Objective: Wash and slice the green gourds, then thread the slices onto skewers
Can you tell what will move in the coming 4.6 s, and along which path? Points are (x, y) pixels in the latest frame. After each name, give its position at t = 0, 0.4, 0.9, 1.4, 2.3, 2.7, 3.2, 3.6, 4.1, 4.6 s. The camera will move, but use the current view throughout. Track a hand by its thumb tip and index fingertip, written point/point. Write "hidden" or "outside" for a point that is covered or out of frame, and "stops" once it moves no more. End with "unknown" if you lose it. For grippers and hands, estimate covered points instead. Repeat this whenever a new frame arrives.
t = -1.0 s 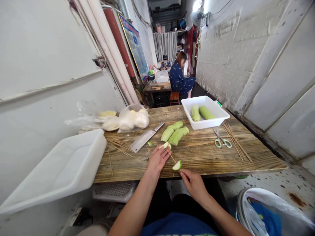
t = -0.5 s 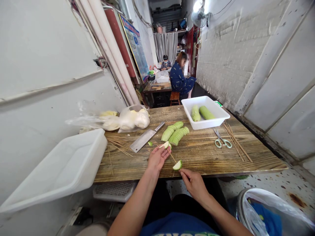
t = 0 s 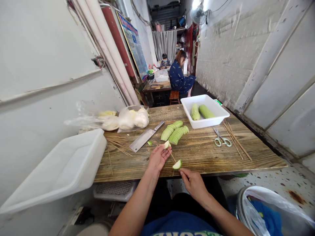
bamboo skewer: (173, 158) (172, 159) (174, 159) (176, 158) (173, 158) (178, 166) (171, 160) (175, 151) (173, 149) (175, 171)
half-moon green gourd slice: (177, 165) (176, 166) (177, 166) (177, 162) (174, 162) (176, 161) (176, 167) (176, 155) (174, 154) (153, 146)
half-moon green gourd slice: (166, 144) (166, 145) (170, 146) (173, 149) (169, 148) (169, 149) (154, 145) (151, 148) stops
left hand: (165, 146)/(164, 145) (165, 145)/(164, 144) (168, 147)/(167, 146) (170, 149)/(171, 148) (167, 149)/(167, 148) (172, 151)/(170, 148) (161, 147)/(159, 145) (169, 153)/(168, 151) (177, 156)/(178, 156) (157, 148)/(156, 146)
right hand: (182, 172)/(178, 177) (181, 174)/(178, 180) (182, 173)/(179, 179) (182, 168)/(179, 173) (180, 169)/(175, 172) (181, 168)/(177, 173) (181, 172)/(176, 175) (179, 163)/(175, 163) (178, 164)/(175, 166) (185, 184)/(178, 182)

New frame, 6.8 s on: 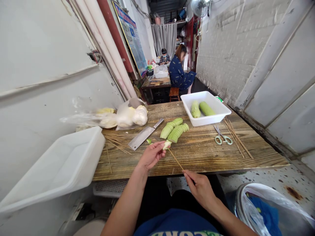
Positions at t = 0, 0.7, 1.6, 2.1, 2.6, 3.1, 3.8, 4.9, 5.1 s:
bamboo skewer: (178, 163) (177, 162) (178, 163) (176, 155) (169, 158) (166, 161) (168, 160) (170, 161) (171, 160)
half-moon green gourd slice: (166, 146) (169, 148) (177, 156) (180, 160) (175, 167) (172, 169) (173, 168) stops
half-moon green gourd slice: (150, 147) (150, 147) (150, 147) (150, 147) (157, 146) (159, 145) (161, 144) (165, 145) (166, 146)
left hand: (165, 144)/(167, 142) (169, 148)/(170, 144) (175, 150)/(177, 150) (156, 148)/(151, 144) (156, 145)/(154, 143) (157, 144)/(158, 142) (159, 143)/(161, 141) (162, 145)/(164, 142) (163, 145)/(165, 143)
right hand: (186, 175)/(180, 172) (185, 175)/(178, 171) (180, 171)/(175, 172) (181, 165)/(178, 170) (177, 171)/(174, 177) (174, 174)/(172, 181) (175, 172)/(174, 179) stops

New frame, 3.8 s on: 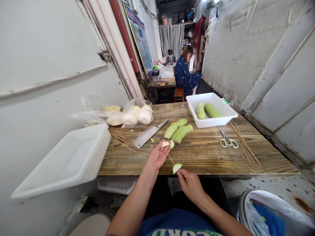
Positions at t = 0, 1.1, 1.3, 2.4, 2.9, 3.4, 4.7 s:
bamboo skewer: (172, 160) (174, 161) (174, 160) (171, 162) (269, 172) (312, 196) (179, 160)
half-moon green gourd slice: (177, 168) (178, 167) (178, 167) (177, 171) (272, 190) (311, 217) (186, 169)
half-moon green gourd slice: (165, 144) (170, 145) (171, 145) (158, 144) (221, 198) hidden (270, 217)
left hand: (163, 143)/(165, 140) (167, 145)/(168, 142) (168, 145)/(169, 142) (157, 144)/(157, 140) (234, 203)/(233, 199) (258, 212)/(266, 213) (169, 142)/(171, 142)
right hand: (179, 173)/(177, 179) (180, 172)/(178, 179) (181, 172)/(178, 178) (181, 175)/(180, 184) (274, 198)/(265, 206) (307, 226)/(299, 228) (188, 175)/(185, 181)

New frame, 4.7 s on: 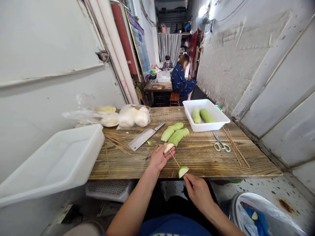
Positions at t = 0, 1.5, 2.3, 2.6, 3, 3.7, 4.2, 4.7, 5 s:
bamboo skewer: (177, 163) (181, 162) (182, 163) (182, 163) (182, 162) (189, 156) (187, 151) (194, 138) (199, 132)
half-moon green gourd slice: (183, 172) (187, 172) (187, 173) (186, 171) (185, 168) (190, 157) (187, 145) (196, 132) (200, 127)
half-moon green gourd slice: (168, 148) (173, 148) (177, 151) (177, 152) (179, 154) (187, 151) (186, 139) (196, 125) (200, 122)
left hand: (167, 144)/(169, 144) (172, 143)/(175, 143) (176, 147)/(178, 147) (177, 148)/(179, 148) (178, 150)/(180, 149) (178, 146)/(176, 146) (190, 146)/(188, 142) (189, 150)/(191, 146) (187, 155)/(187, 152)
right hand: (185, 177)/(182, 183) (190, 178)/(186, 184) (190, 177)/(187, 184) (190, 177)/(186, 183) (188, 173)/(186, 179) (192, 163)/(187, 166) (189, 157)/(184, 153) (194, 143)/(188, 141) (199, 138)/(194, 136)

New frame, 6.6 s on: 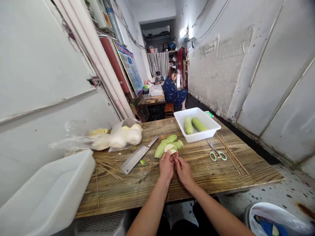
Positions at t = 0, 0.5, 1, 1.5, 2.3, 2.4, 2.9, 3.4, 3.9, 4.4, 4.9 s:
bamboo skewer: (174, 157) (175, 157) (179, 154) (179, 155) (178, 156) (178, 156) (178, 155) (177, 156) (177, 156) (168, 165) (171, 163)
half-moon green gourd slice: (173, 151) (175, 153) (178, 151) (178, 151) (177, 152) (177, 152) (176, 152) (176, 152) (176, 152) (167, 161) (170, 160)
half-moon green gourd slice: (169, 147) (171, 147) (176, 144) (175, 144) (174, 145) (174, 145) (174, 145) (173, 145) (173, 145) (163, 154) (167, 152)
left hand: (170, 150)/(171, 150) (172, 151)/(174, 152) (162, 161)/(164, 154) (166, 163)/(169, 161) (166, 164)/(167, 161) (166, 164)/(168, 162) (167, 164)/(170, 161) (169, 164)/(170, 161) (171, 163)/(170, 159) (159, 152)/(163, 150) (164, 149)/(166, 148)
right hand: (176, 160)/(172, 160) (177, 160)/(173, 158) (180, 156)/(177, 157) (180, 156)/(177, 157) (180, 157)/(176, 158) (180, 157)/(176, 158) (180, 157)/(176, 158) (180, 157)/(176, 158) (179, 158)/(175, 158) (170, 166)/(168, 169) (172, 165)/(169, 168)

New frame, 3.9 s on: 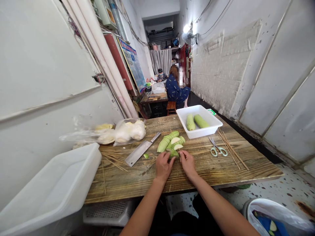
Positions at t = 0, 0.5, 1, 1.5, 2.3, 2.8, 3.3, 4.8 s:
bamboo skewer: (179, 151) (171, 158) (173, 157) (174, 156) (194, 146) (191, 146) (183, 149) (181, 151)
half-moon green gourd slice: (178, 147) (169, 155) (172, 154) (173, 152) (194, 142) (191, 143) (183, 146) (180, 147)
half-moon green gourd slice: (175, 140) (165, 148) (169, 146) (171, 147) (194, 137) (191, 137) (183, 140) (178, 142)
left hand: (173, 157)/(172, 153) (162, 146)/(166, 145) (167, 143)/(169, 143) (169, 142)/(172, 143) (168, 157)/(168, 154) stops
right hand: (181, 152)/(177, 153) (172, 159)/(170, 162) (174, 158)/(171, 161) (174, 157)/(172, 160) (194, 148)/(190, 148) (192, 148)/(187, 148) (185, 151)/(181, 151) (183, 152)/(180, 152)

